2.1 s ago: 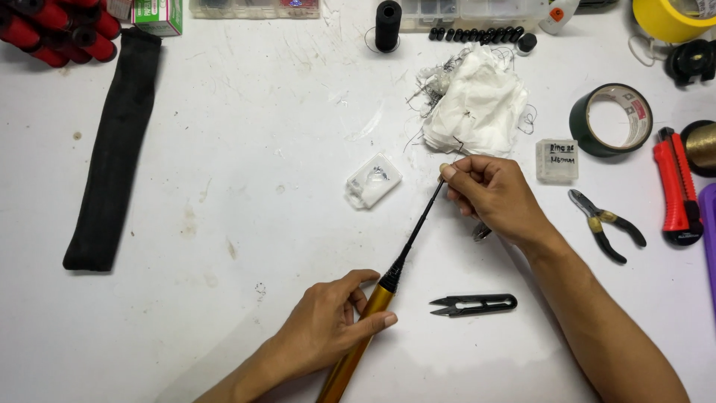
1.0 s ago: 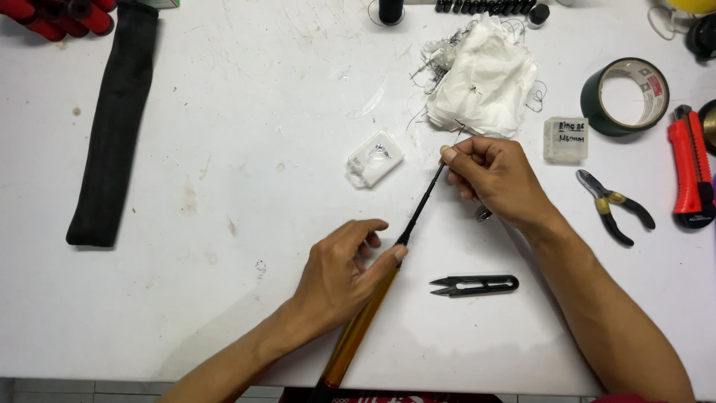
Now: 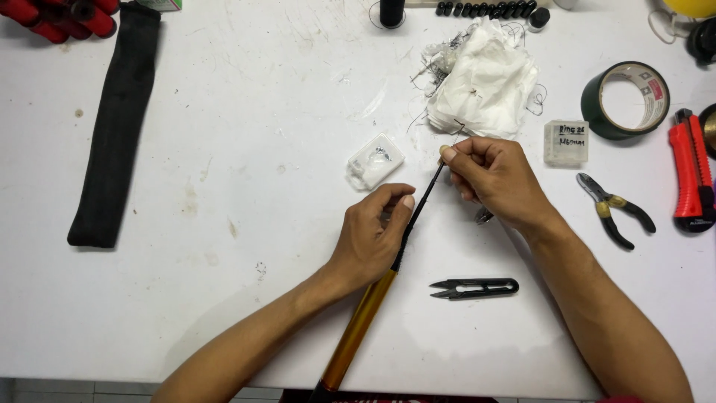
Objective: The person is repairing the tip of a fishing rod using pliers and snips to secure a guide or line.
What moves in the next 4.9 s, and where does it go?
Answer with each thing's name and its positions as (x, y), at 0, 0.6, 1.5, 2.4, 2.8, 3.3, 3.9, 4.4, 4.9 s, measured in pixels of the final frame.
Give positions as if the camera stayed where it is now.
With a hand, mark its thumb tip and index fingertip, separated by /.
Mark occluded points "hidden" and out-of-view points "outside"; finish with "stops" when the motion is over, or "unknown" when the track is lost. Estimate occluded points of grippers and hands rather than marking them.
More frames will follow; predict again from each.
gold and black telescopic fishing rod: (388, 274) (387, 272) (357, 265) (316, 257) (320, 256) (318, 256) (327, 259) (329, 260) (338, 265)
small translucent white plastic case: (375, 162) (375, 162) (375, 162) (375, 162) (375, 162) (385, 171) (409, 177) stops
left hand: (406, 194)/(412, 193) (437, 172)/(440, 179) (397, 151)/(404, 157) (333, 137)/(343, 141) (337, 139)/(345, 143) (336, 144)/(343, 146) (344, 149)/(351, 150) (348, 155)/(355, 156) (362, 174)/(370, 177)
right hand: (447, 153)/(443, 166) (450, 153)/(447, 165) (453, 139)/(444, 150) (415, 167)/(419, 142) (400, 187)/(371, 130) (407, 189)/(386, 128) (327, 293)/(348, 303) (311, 291)/(335, 304) (321, 294)/(339, 308)

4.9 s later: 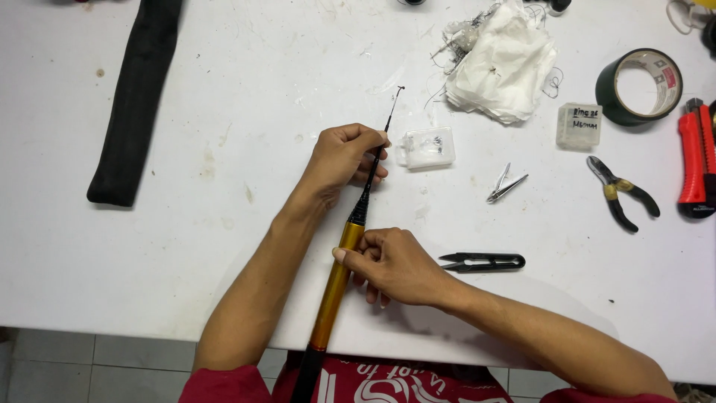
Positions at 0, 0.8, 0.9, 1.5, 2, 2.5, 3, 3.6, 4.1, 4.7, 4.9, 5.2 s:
silver nail clipper: (505, 187) (505, 187) (505, 187) (505, 187) (505, 187) (505, 187) (505, 187) (505, 187) (507, 182) (456, 94) (407, 67) (402, 69)
left hand: (382, 142)/(389, 145) (380, 154)/(385, 161) (379, 158)/(384, 165) (373, 176)/(379, 180) (372, 181)/(377, 187) (377, 165)/(381, 172) (379, 159)/(385, 166) (377, 155)/(383, 160) (369, 152)/(375, 162) stops
right hand: (338, 254)/(353, 270) (338, 258)/(351, 272) (338, 258)/(351, 272) (339, 260)/(350, 274) (337, 262)/(350, 275) (337, 262)/(350, 275) (337, 261)/(350, 274) (349, 258)/(363, 271) (492, 176)/(518, 179) (452, 93)/(461, 75) (413, 76)/(420, 48) (405, 81)/(414, 60)

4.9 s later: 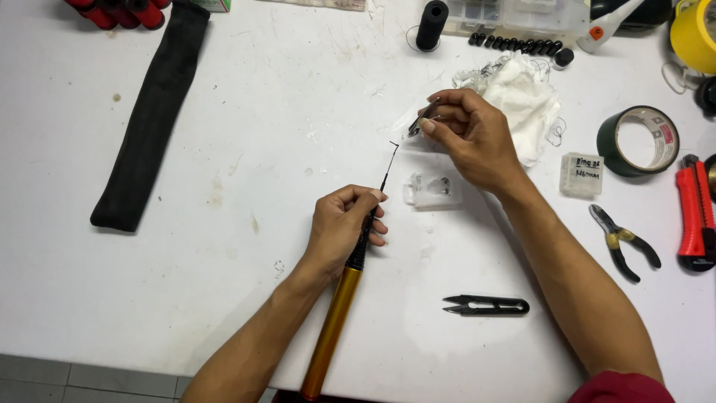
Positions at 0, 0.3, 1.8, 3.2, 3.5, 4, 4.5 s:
silver nail clipper: (423, 118) (418, 119) (420, 126) (472, 165) (467, 182) stops
right hand: (426, 123)/(433, 97) (417, 127)/(427, 107) (419, 137)/(429, 117) (475, 173)/(487, 157) (468, 189)/(479, 178) stops

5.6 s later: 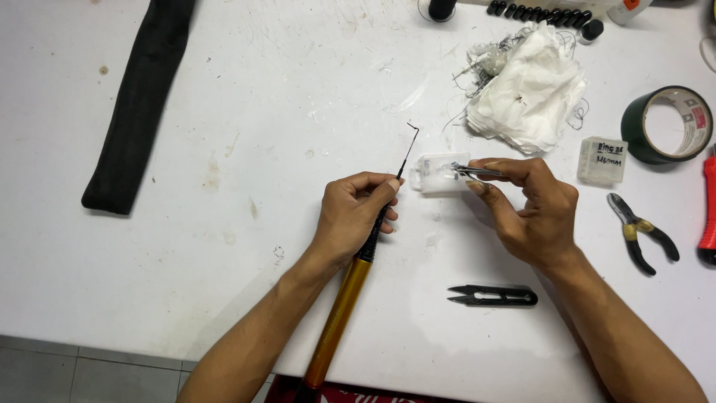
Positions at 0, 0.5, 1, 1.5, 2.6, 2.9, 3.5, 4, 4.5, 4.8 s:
silver nail clipper: (478, 172) (436, 186) (438, 193) (452, 177) (437, 177) stops
right hand: (476, 180)/(489, 170) (431, 194)/(450, 184) (435, 200)/(451, 191) (448, 184)/(465, 173) (432, 186)/(448, 177) stops

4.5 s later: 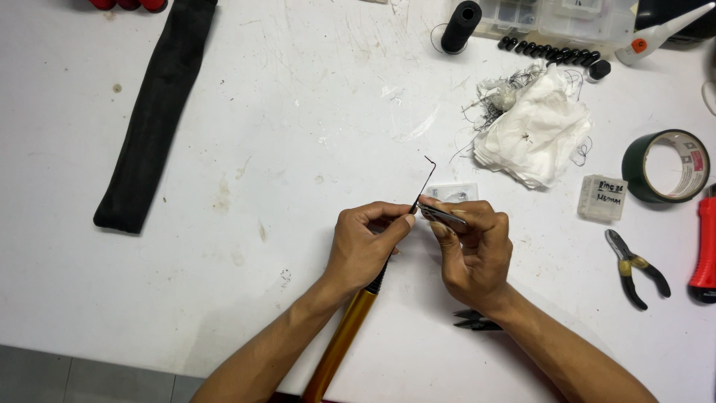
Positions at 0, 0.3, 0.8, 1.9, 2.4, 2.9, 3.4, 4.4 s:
right hand: (437, 225)/(454, 216) (437, 225)/(454, 216) (437, 223)/(454, 216) (437, 224)/(455, 215) (437, 223)/(454, 214) (437, 224)/(454, 215) (436, 223)/(454, 214) (442, 223)/(469, 206)

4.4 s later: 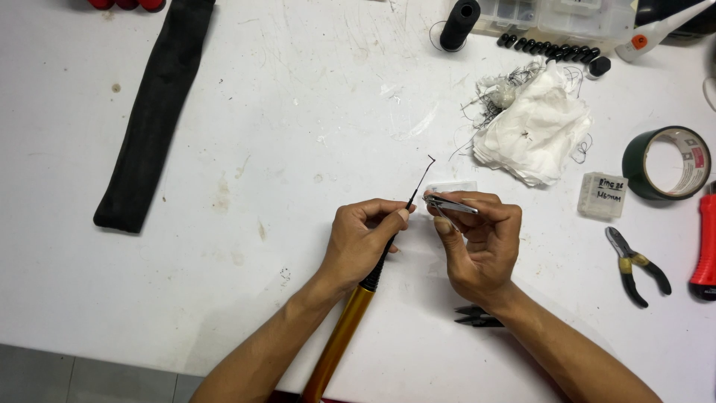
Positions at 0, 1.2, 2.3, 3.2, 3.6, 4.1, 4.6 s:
left hand: (409, 215)/(413, 208) (417, 205)/(422, 200) stops

